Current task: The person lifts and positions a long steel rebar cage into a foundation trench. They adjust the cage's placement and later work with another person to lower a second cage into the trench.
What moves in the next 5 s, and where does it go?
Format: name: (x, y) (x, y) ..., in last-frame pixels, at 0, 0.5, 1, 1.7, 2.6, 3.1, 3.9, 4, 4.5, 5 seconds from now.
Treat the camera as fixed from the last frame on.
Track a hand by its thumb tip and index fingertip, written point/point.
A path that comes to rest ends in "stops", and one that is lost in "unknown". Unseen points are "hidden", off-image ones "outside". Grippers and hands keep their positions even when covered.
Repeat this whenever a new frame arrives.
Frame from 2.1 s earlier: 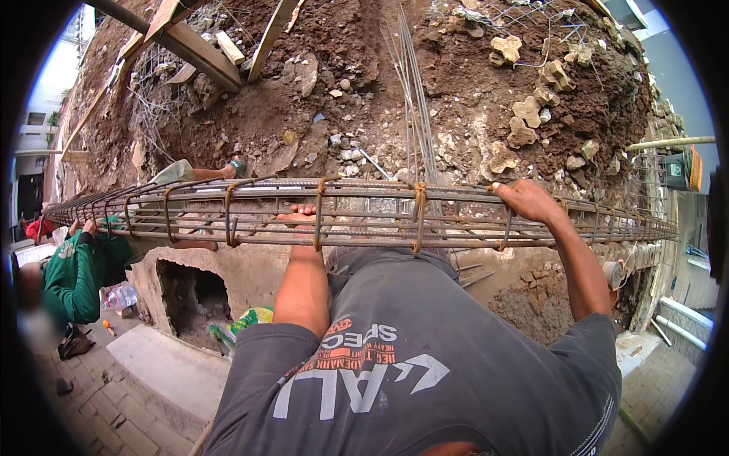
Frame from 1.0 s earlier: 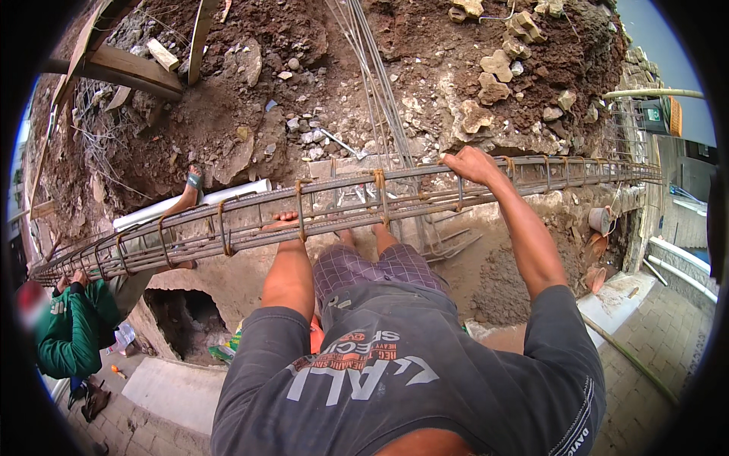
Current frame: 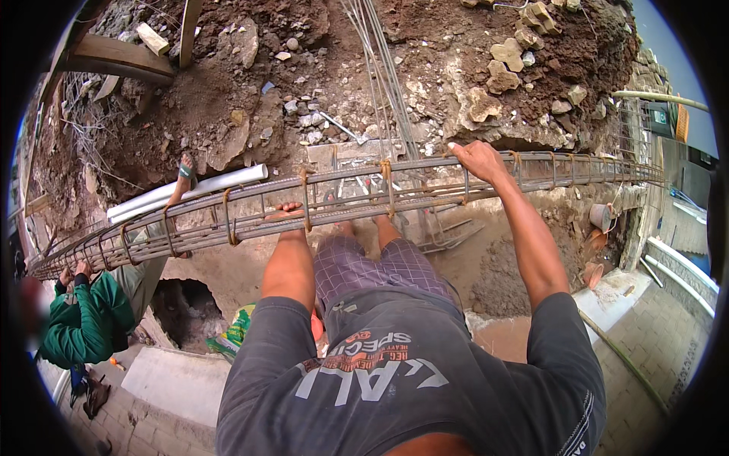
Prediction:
long steel rebar cage: (342, 196) (348, 196) (347, 195) (152, 130) stops
left hand: (265, 220)/(278, 208) (269, 212)/(281, 204) (282, 210)/(296, 204) (265, 288)/(270, 286) (248, 325)/(254, 322) (257, 337)/(262, 335) (207, 333)/(213, 329) (202, 334)/(208, 330) (144, 335)/(148, 331) (112, 337)/(114, 333)
right hand: (451, 147)/(473, 166) (440, 145)/(461, 171) (444, 146)/(455, 163) (440, 271)/(443, 269) (271, 231)/(280, 226) (181, 255)/(187, 246) (88, 261)/(90, 254) (87, 263)/(89, 255) (73, 269)/(75, 262) (51, 290)/(52, 285)

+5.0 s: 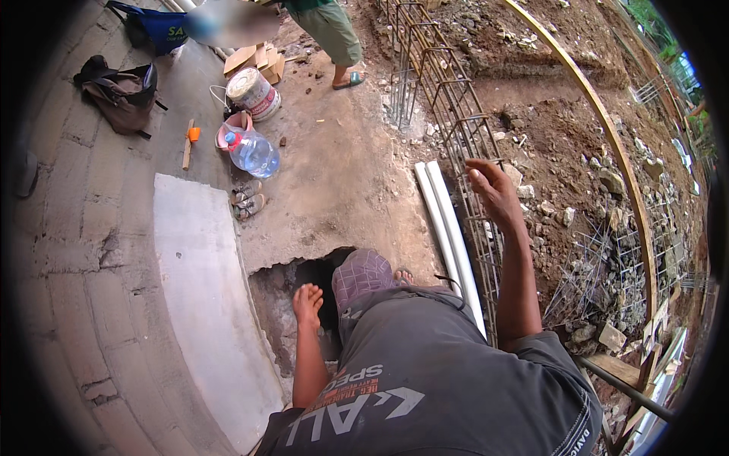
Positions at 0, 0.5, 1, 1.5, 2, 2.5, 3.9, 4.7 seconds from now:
long steel rebar cage: (465, 131) (413, 29) outside outside outside outside stops
left hand: (306, 283)/(312, 283) (346, 37)/(356, 41) (379, 11)/(384, 15) outside/(386, 10) outside outside (385, 0)/outside (385, 2)/(389, 1)
right hand: (473, 173)/(469, 165) (442, 75)/(455, 77) (421, 48)/(435, 45) (402, 28)/(411, 42) (423, 12)/(427, 34) (416, 19)/(420, 38) (404, 35)/(405, 51) (402, 34)/(404, 51)

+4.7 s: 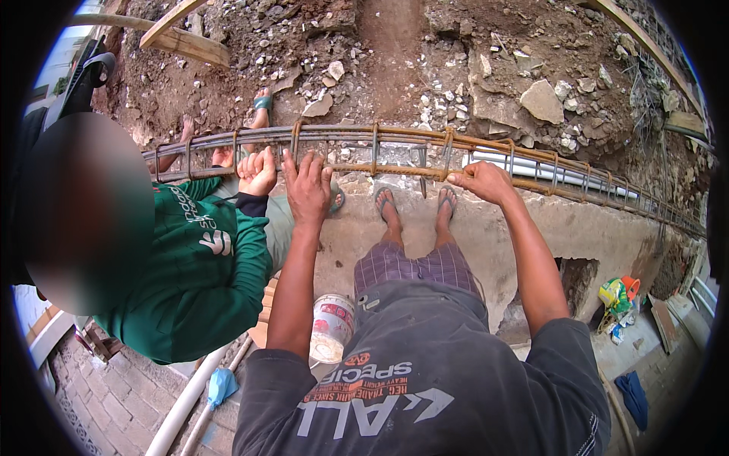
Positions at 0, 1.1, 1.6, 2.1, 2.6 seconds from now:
long steel rebar cage: (404, 152) (383, 156) (387, 157) (356, 199) (356, 199)
left hand: (328, 169)/(321, 157) (328, 169)/(321, 153) (335, 168)/(330, 155) (342, 200)/(332, 185) (341, 294)/(337, 290)
right hand: (448, 181)/(471, 189) (451, 169)/(452, 166) (455, 167)/(456, 163) (505, 220)/(507, 212) (468, 197)/(467, 196)

